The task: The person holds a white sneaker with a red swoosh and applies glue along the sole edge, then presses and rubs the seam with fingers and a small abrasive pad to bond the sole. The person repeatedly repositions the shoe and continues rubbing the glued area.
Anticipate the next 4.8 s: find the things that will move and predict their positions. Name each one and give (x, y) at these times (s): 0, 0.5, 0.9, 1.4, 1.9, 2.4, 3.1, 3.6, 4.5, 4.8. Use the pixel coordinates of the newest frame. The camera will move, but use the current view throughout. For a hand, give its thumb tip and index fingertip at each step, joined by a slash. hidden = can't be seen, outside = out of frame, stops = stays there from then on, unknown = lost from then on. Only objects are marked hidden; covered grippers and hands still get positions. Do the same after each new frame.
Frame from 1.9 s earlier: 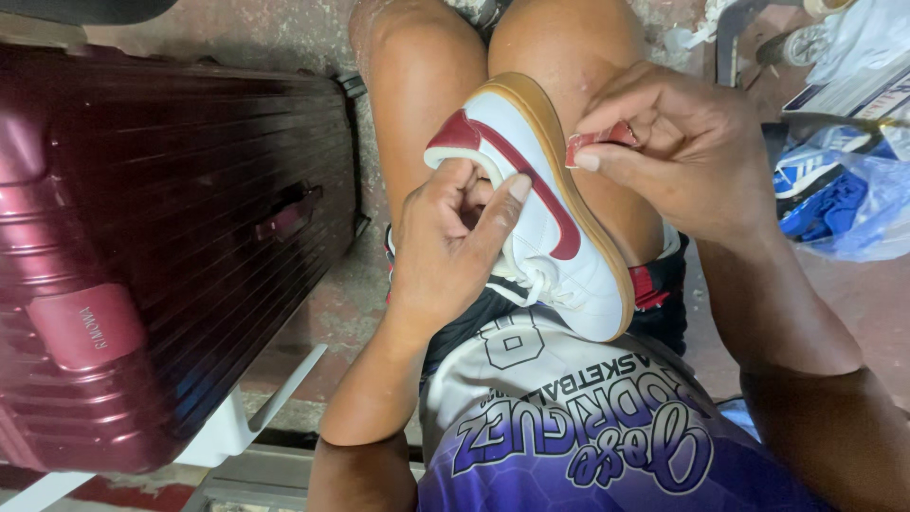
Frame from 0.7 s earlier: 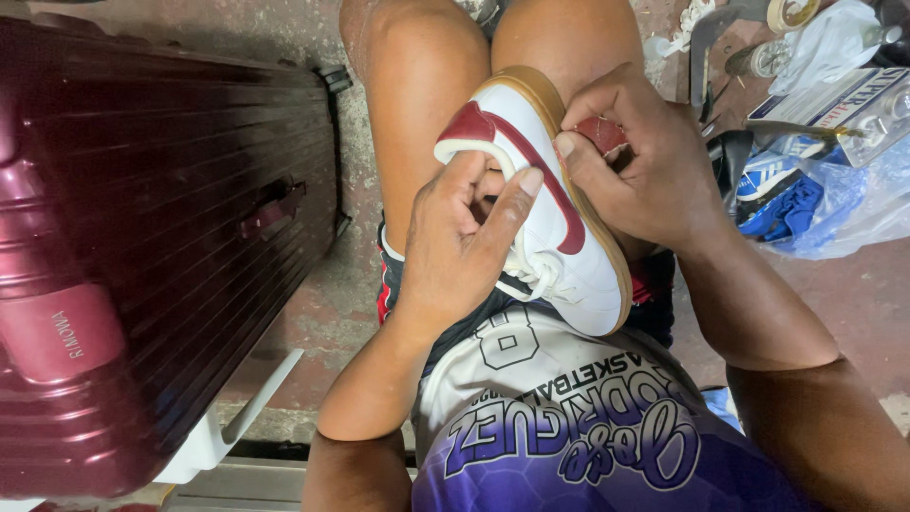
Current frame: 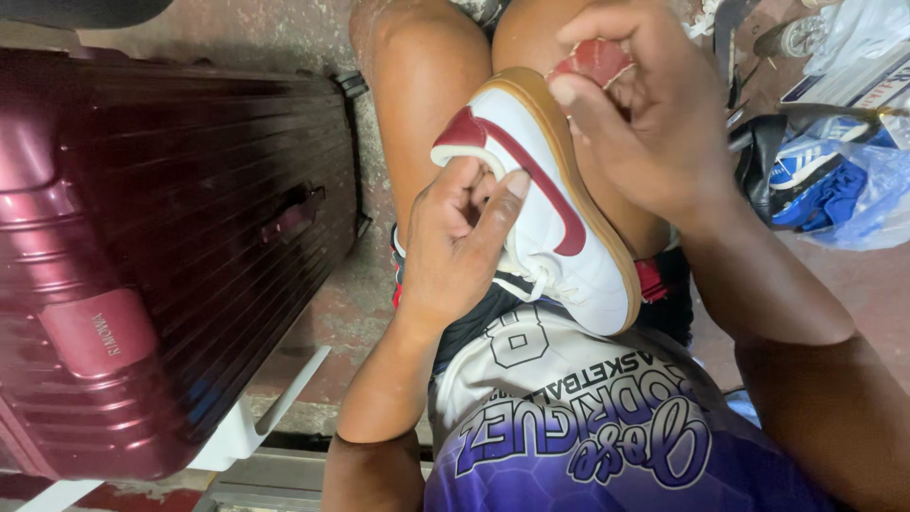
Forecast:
white sneaker with red swoosh: (552, 208) (548, 202) (554, 201) (546, 203) (552, 202) (555, 196) (555, 199) (558, 190) (560, 200) (558, 200)
small red and beige sandpaper piece: (594, 63) (615, 104) (585, 92) (582, 113) (591, 126) (590, 119) (581, 55) (600, 134) (563, 64) (578, 88)
left hand: (521, 180)/(499, 204) (533, 181)/(515, 181) (543, 177)/(521, 174) (543, 177)/(524, 168) (542, 180)/(514, 189) (543, 180)/(524, 180) (546, 181)/(524, 181) (548, 176)/(530, 173) (554, 178)/(531, 179) (554, 181)/(536, 171)
right hand: (563, 92)/(580, 50) (591, 122)/(603, 112) (565, 105)/(578, 109) (558, 111)/(584, 112) (574, 121)/(598, 115) (570, 123)/(588, 120) (561, 73)/(587, 71) (580, 138)/(595, 140) (551, 76)/(569, 79) (560, 89)/(582, 92)

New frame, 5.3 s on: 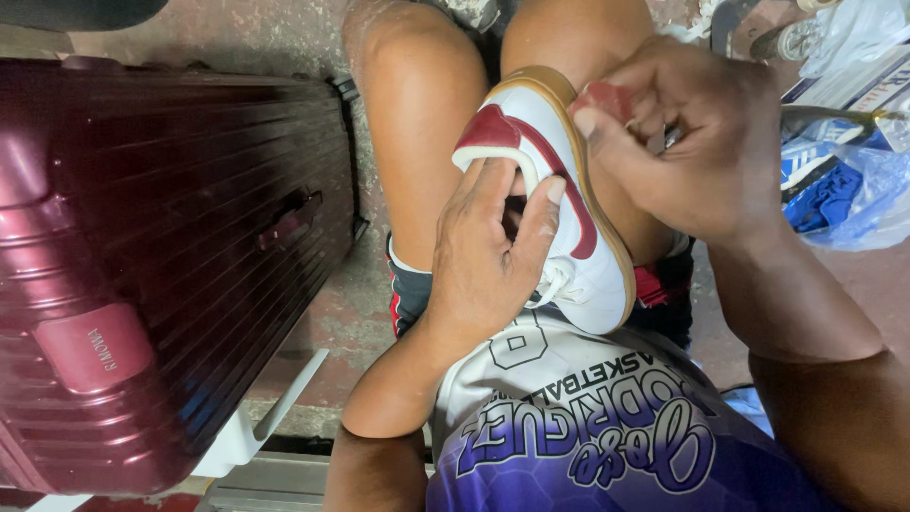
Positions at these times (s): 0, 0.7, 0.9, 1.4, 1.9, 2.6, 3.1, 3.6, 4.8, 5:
small red and beige sandpaper piece: (604, 101) (588, 101) (628, 126) (569, 78) (569, 32) (679, 101) (610, 109) (597, 105) (586, 76) (580, 76)
left hand: (556, 188)/(532, 192) (559, 186)/(539, 182) (557, 184)/(536, 176) (555, 184)/(535, 176) (555, 187)/(531, 192) (526, 187)/(516, 192) (540, 186)/(519, 193) (554, 187)/(525, 191) (562, 189)/(539, 189) (561, 188)/(534, 191)
right hand: (582, 108)/(608, 107) (572, 111)/(594, 104) (602, 140)/(622, 131) (556, 94)/(580, 101) (563, 57)/(590, 56) (644, 114)/(644, 101) (596, 122)/(600, 114) (580, 122)/(585, 97) (573, 100)/(581, 89) (570, 89)/(584, 82)

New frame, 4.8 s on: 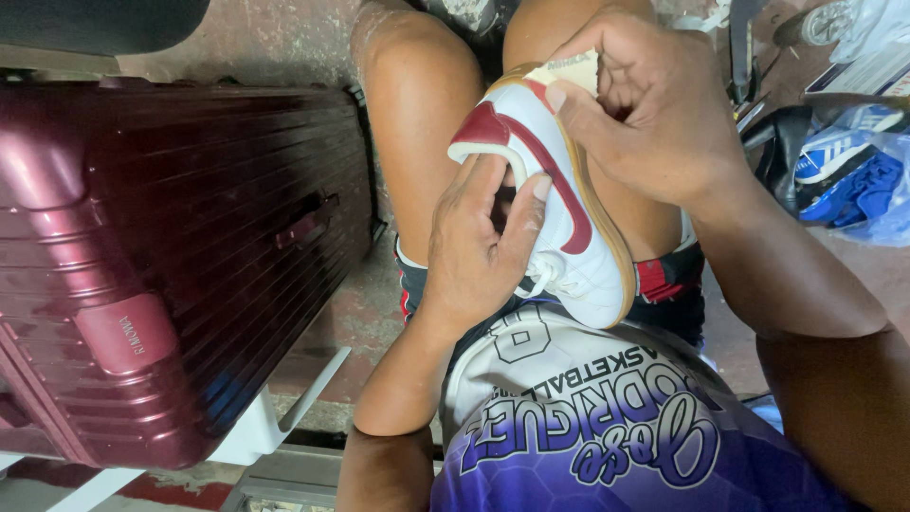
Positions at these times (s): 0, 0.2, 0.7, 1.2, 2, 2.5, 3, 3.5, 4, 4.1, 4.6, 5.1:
white sneaker with red swoosh: (560, 202) (559, 202) (556, 200) (557, 203) (537, 201) (535, 205) (543, 214) (480, 187) (438, 140) (441, 147) (484, 117) (532, 109)
small red and beige sandpaper piece: (564, 74) (560, 75) (546, 62) (544, 68) (648, 122) (646, 102) (629, 121) (633, 145) (679, 120) (680, 124) (722, 77) (769, 94)
left hand: (544, 186)/(523, 186) (544, 184)/(519, 188) (538, 184)/(515, 190) (540, 186)/(515, 194) (507, 189)/(514, 163) (508, 223)/(515, 194) (529, 237)/(533, 194) (421, 183)/(420, 121) (309, 144)/(317, 116) (299, 131)/(312, 127) (326, 169)/(324, 75) (398, 136)/(388, 55)
right hand: (553, 98)/(561, 87) (551, 88)/(564, 80) (542, 87)/(553, 78) (543, 82)/(553, 69) (621, 125)/(624, 110) (587, 165)/(628, 72) (573, 178)/(610, 90) (594, 216)/(610, 112) (603, 212)/(647, 95) (605, 202)/(652, 86) (645, 146)/(693, 36) (696, 157)/(758, 46)

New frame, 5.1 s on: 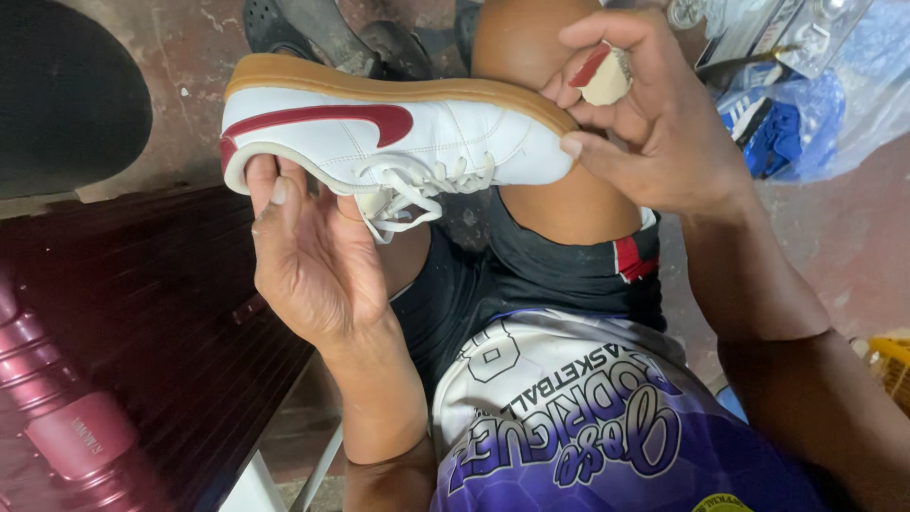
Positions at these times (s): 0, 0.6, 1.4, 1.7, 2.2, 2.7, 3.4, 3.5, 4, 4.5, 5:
white sneaker with red swoosh: (398, 138) (421, 131) (446, 132) (441, 140) (439, 173) (439, 180) (440, 172) (435, 180) (434, 180) stops
small red and beige sandpaper piece: (601, 74) (619, 52) (656, 74) (649, 80) (634, 84) (598, 98) (593, 96) (578, 110) (596, 145) (574, 164) (574, 173)
left hand: (283, 188)/(267, 123) (445, 203)/(396, 150) (470, 184)/(412, 119) (465, 195)/(419, 150) (441, 226)/(442, 214) (439, 226)/(443, 219) (480, 286)/(488, 208) (461, 285)/(482, 189) (468, 299)/(482, 220) (456, 300)/(473, 214) (445, 299)/(467, 215)
right hand: (567, 141)/(574, 38) (587, 121)/(591, 23) (615, 148)/(631, 55) (614, 149)/(620, 52) (586, 167)/(598, 63) (559, 170)/(557, 80) (576, 108)/(584, 87) (572, 114)/(577, 100) (581, 151)/(585, 132) (567, 179)/(599, 153) (569, 187)/(588, 158)

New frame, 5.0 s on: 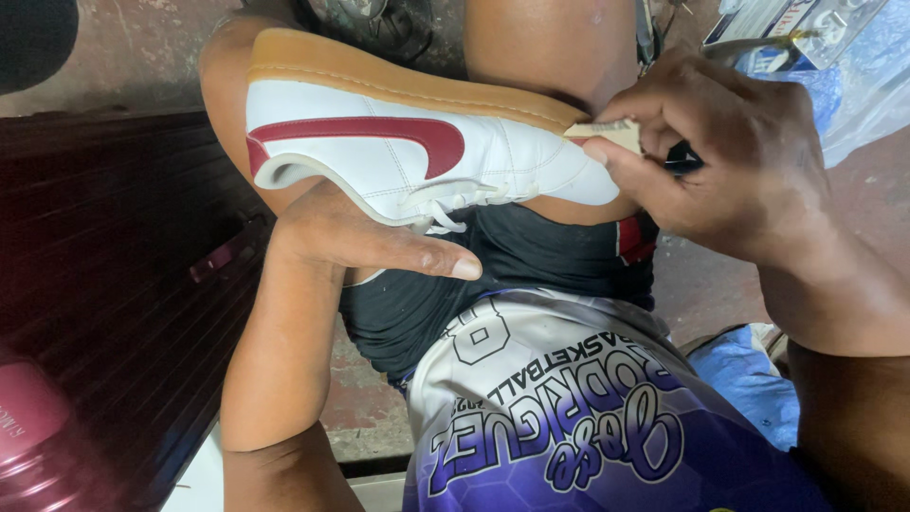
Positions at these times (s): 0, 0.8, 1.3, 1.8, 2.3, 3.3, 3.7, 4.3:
white sneaker with red swoosh: (432, 132) (429, 130) (428, 134) (433, 144) (431, 155) (432, 157) (422, 158) (434, 188)
small red and beige sandpaper piece: (607, 135) (585, 120) (601, 131) (634, 122) (649, 155) (702, 109) (643, 200) (593, 193)
left hand: (448, 272)/(474, 176) (453, 270)/(478, 175) (459, 271)/(482, 173) (450, 272)/(473, 187) (460, 288)/(476, 201) (454, 288)/(475, 189) (449, 280)/(467, 189) (488, 282)/(487, 229)
right hand: (597, 152)/(629, 118) (574, 120)/(594, 110) (584, 124)/(601, 109) (608, 140)/(629, 118) (626, 168)/(644, 143) (632, 141)/(663, 110) (620, 196)/(644, 180) (575, 189)/(593, 170)

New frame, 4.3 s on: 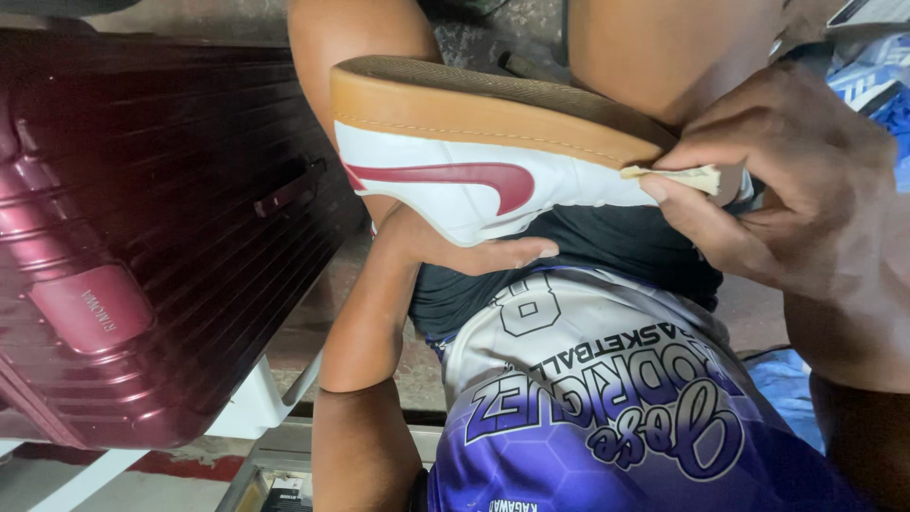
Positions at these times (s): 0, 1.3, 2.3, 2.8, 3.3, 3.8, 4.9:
white sneaker with red swoosh: (498, 156) (492, 151) (516, 114) (510, 96) (550, 78) (594, 73) (606, 8)
small red and beige sandpaper piece: (678, 178) (648, 110) (707, 41) (747, 29) outside outside (731, 84)
left hand: (538, 261)/(546, 206) (540, 220)/(543, 173) (555, 186)/(560, 155) (506, 135)/(505, 95) (481, 98)/(497, 60) (519, 99)/(536, 56) (567, 89)/(559, 19)
right hand: (658, 172)/(684, 152) (613, 145)/(642, 80) (660, 85)/(677, 7) (699, 78)/outside (823, 8)/outside (796, 3)/outside (662, 86)/(698, 84)

